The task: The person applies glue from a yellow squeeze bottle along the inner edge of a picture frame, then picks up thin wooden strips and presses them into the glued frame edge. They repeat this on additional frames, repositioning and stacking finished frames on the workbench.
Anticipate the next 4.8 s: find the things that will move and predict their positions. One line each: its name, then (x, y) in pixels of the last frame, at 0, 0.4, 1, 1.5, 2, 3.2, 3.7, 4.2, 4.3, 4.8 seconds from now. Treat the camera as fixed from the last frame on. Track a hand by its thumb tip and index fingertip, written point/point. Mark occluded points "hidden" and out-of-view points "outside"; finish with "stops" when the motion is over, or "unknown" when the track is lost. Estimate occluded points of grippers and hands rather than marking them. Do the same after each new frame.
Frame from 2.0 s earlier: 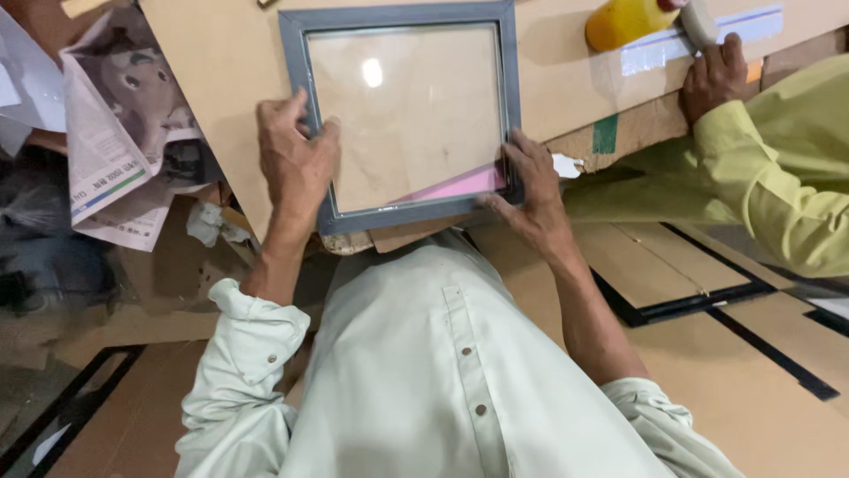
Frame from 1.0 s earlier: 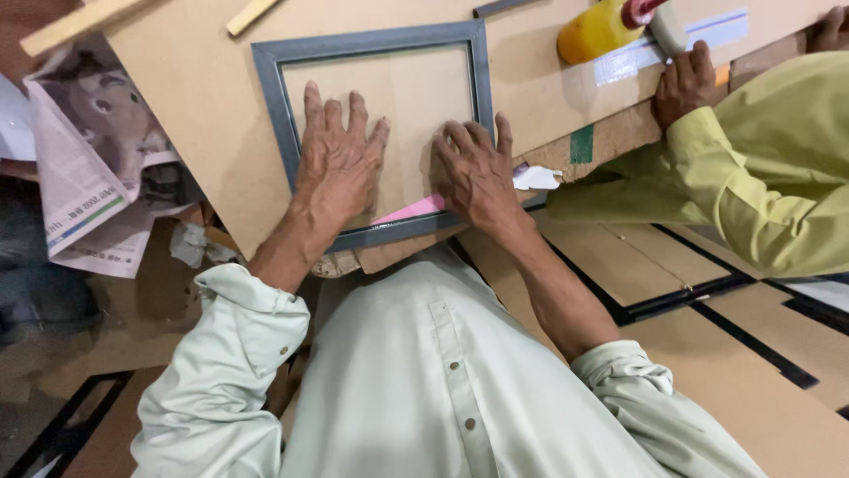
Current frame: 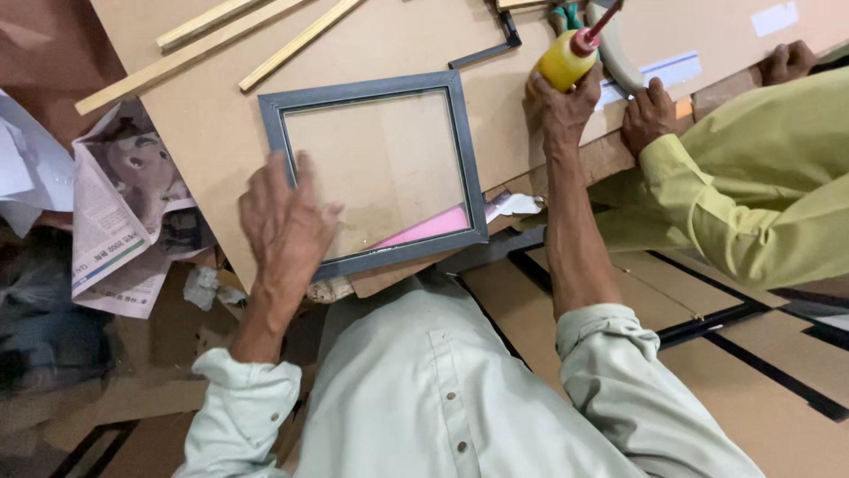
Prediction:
yellow glue squeeze bottle: (568, 58) (490, 151) (439, 130) (417, 129) (346, 140) (277, 147) (306, 143) (335, 183) (334, 193) (351, 258)
left hand: (345, 213)/(303, 151) (329, 238)/(302, 190) (318, 245)/(301, 191) (319, 242)/(301, 188) (314, 236)/(299, 185) (294, 253)/(284, 241) (314, 276)/(301, 259) (309, 274)/(301, 261) stops
right hand: (531, 64)/(576, 37) (499, 173)/(533, 152) (468, 157)/(487, 143) (450, 156)/(469, 141) (402, 162)/(416, 146) (353, 151)/(357, 124) (351, 138)/(349, 108) (365, 166)/(359, 141) (362, 172)/(356, 149) (382, 225)/(367, 202)

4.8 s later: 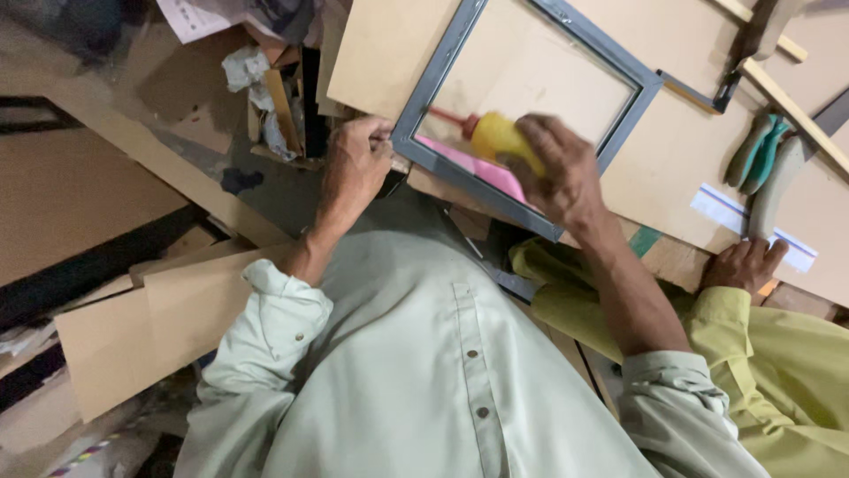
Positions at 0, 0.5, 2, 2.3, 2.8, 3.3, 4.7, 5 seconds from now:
grey picture frame with glass: (528, 100) (529, 98) (509, 129) (515, 129) (510, 131) (510, 143) (489, 48) (481, 51)
yellow glue squeeze bottle: (504, 142) (494, 169) (510, 296) (482, 275) (458, 266) (420, 241) (662, 180) (667, 170)
left hand: (385, 140)/(390, 125) (388, 138)/(394, 124) (394, 153)/(398, 143) (396, 154)/(403, 146) (398, 157)/(407, 149) (401, 156)/(409, 148) (450, 182)/(444, 163) (454, 183)/(443, 158)
right hand: (501, 156)/(515, 123) (486, 178)/(500, 151) (499, 300)/(520, 304) (482, 291)/(507, 295) (454, 279)/(479, 280) (413, 255)/(442, 249) (656, 190)/(684, 181) (657, 184)/(685, 171)

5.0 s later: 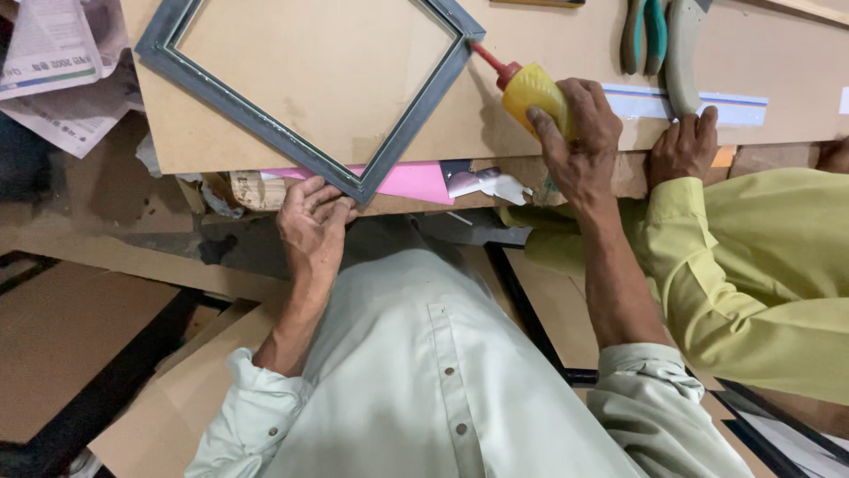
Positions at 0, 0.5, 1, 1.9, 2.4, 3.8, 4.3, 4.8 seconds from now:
grey picture frame with glass: (313, 56) (312, 61) (323, 69) (345, 80) (328, 64) (348, 40) stops
yellow glue squeeze bottle: (535, 100) (510, 125) (484, 162) (455, 199) (550, 186) (650, 142) (677, 159) (637, 238)
thin wooden strip: hidden hidden hidden hidden hidden hidden outside (469, 134)
left hand: (343, 198)/(326, 178) (344, 194)/(327, 173) (347, 190)/(329, 168) (349, 189)/(339, 165) (344, 194)/(324, 171) unknown
right hand: (534, 118)/(552, 94) (512, 149)/(527, 122) (484, 182)/(498, 154) (456, 220)/(462, 193) (545, 201)/(570, 172) (618, 136)/(705, 120) (675, 172)/(703, 135) (626, 252)/(670, 236)

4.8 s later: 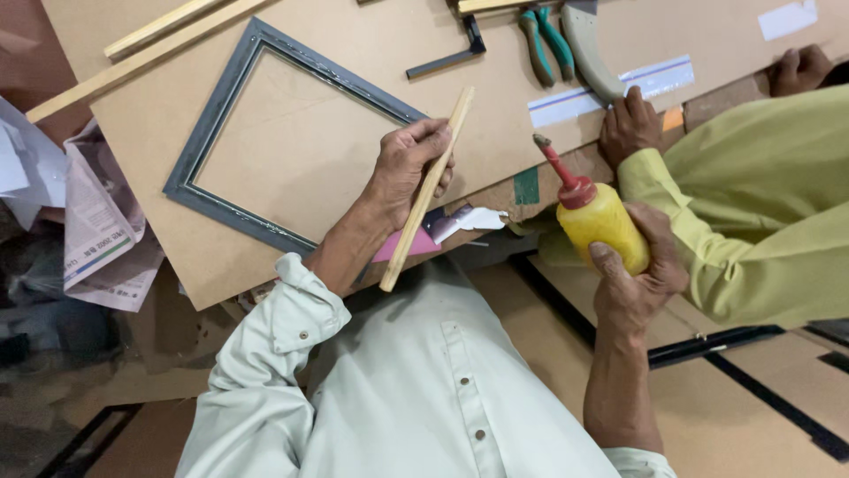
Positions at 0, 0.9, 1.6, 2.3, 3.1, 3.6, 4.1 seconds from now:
yellow glue squeeze bottle: (600, 226) (556, 265) (568, 277) (519, 313) (485, 322) (460, 329) (448, 358)
thin wooden strip: (427, 189) (403, 257) (422, 253) (414, 245) (406, 229) (408, 211) (407, 199)
left hand: (446, 131)/(453, 132) (439, 197)/(458, 196) (458, 193)/(477, 195) (447, 187)/(466, 188) (435, 171)/(454, 176) (432, 156)/(445, 168) (426, 144)/(440, 151)
right hand: (594, 241)/(627, 214) (551, 270)/(579, 253) (573, 276)/(599, 259) (534, 306)/(558, 291) (500, 334)/(514, 315) (474, 346)/(486, 327) (462, 365)/(473, 344)

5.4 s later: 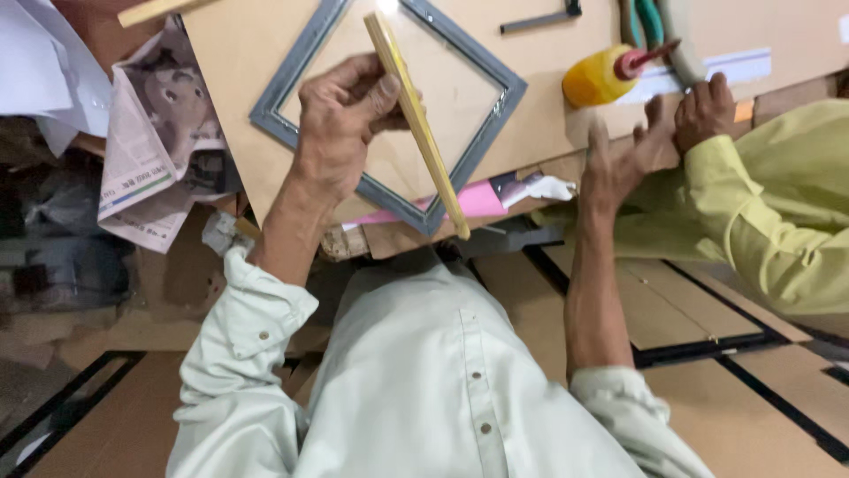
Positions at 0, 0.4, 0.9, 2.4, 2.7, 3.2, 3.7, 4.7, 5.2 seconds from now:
thin wooden strip: (418, 125) (438, 162) (436, 16) (450, 34) (413, 5) (414, 2) (448, 34) (433, 25) (433, 25)
left hand: (397, 82)/(410, 66) (405, 112)/(424, 92) (270, 91)/(258, 64) (354, 108)/(362, 81) (433, 65)/(441, 15) (435, 62)/(444, 17) (436, 54)/(442, 20) outside outside
right hand: (586, 119)/(630, 92) (471, 198)/(458, 184) (470, 37)/(466, 28) (466, 44)/(475, 44) (462, 50)/(469, 44) (465, 48)/(468, 41) (463, 53)/(465, 41) (630, 125)/(696, 91) (568, 107)/(619, 57)

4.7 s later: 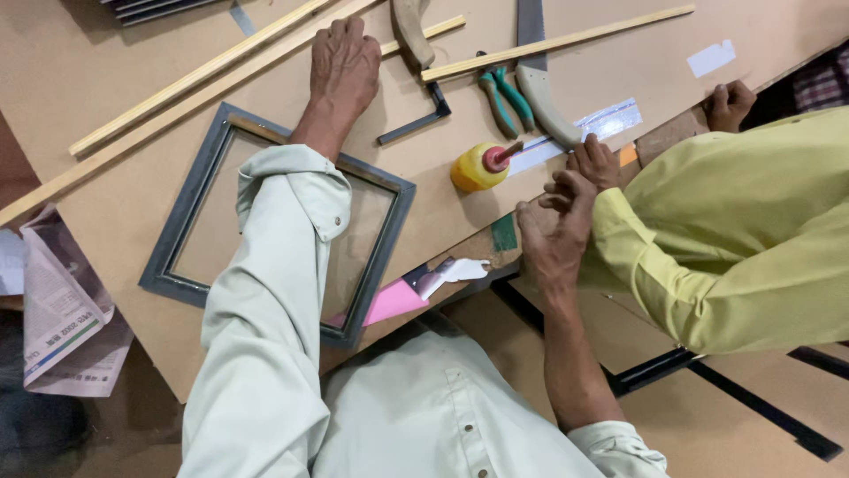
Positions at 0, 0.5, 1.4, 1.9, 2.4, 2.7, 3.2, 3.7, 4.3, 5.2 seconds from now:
yellow glue squeeze bottle: (480, 167) (474, 171) (558, 376) (568, 350) (569, 356) (587, 359) (568, 367) (515, 389) (511, 407) (416, 419)
thin wooden strip: (405, 42) (357, 41) (407, 285) (424, 313) (433, 326) (439, 332) (434, 330) (413, 319) (379, 298) (356, 296)
left hand: (362, 59)/(365, 58) (303, 44)/(309, 37) (383, 284)/(413, 270) (399, 314)/(423, 301) (409, 329)/(430, 311) (412, 332)/(434, 316) (408, 330)/(433, 314) (390, 318)/(416, 310) (355, 304)/(387, 284) (329, 302)/(363, 285)
right hand: (514, 208)/(559, 171) (461, 192)/(493, 142) (540, 375)/(587, 373) (559, 350)/(591, 348) (563, 354)/(593, 355) (569, 363)/(600, 363) (554, 374)/(584, 374) (522, 388)/(548, 387) (501, 402)/(526, 402) (422, 426)/(439, 422)

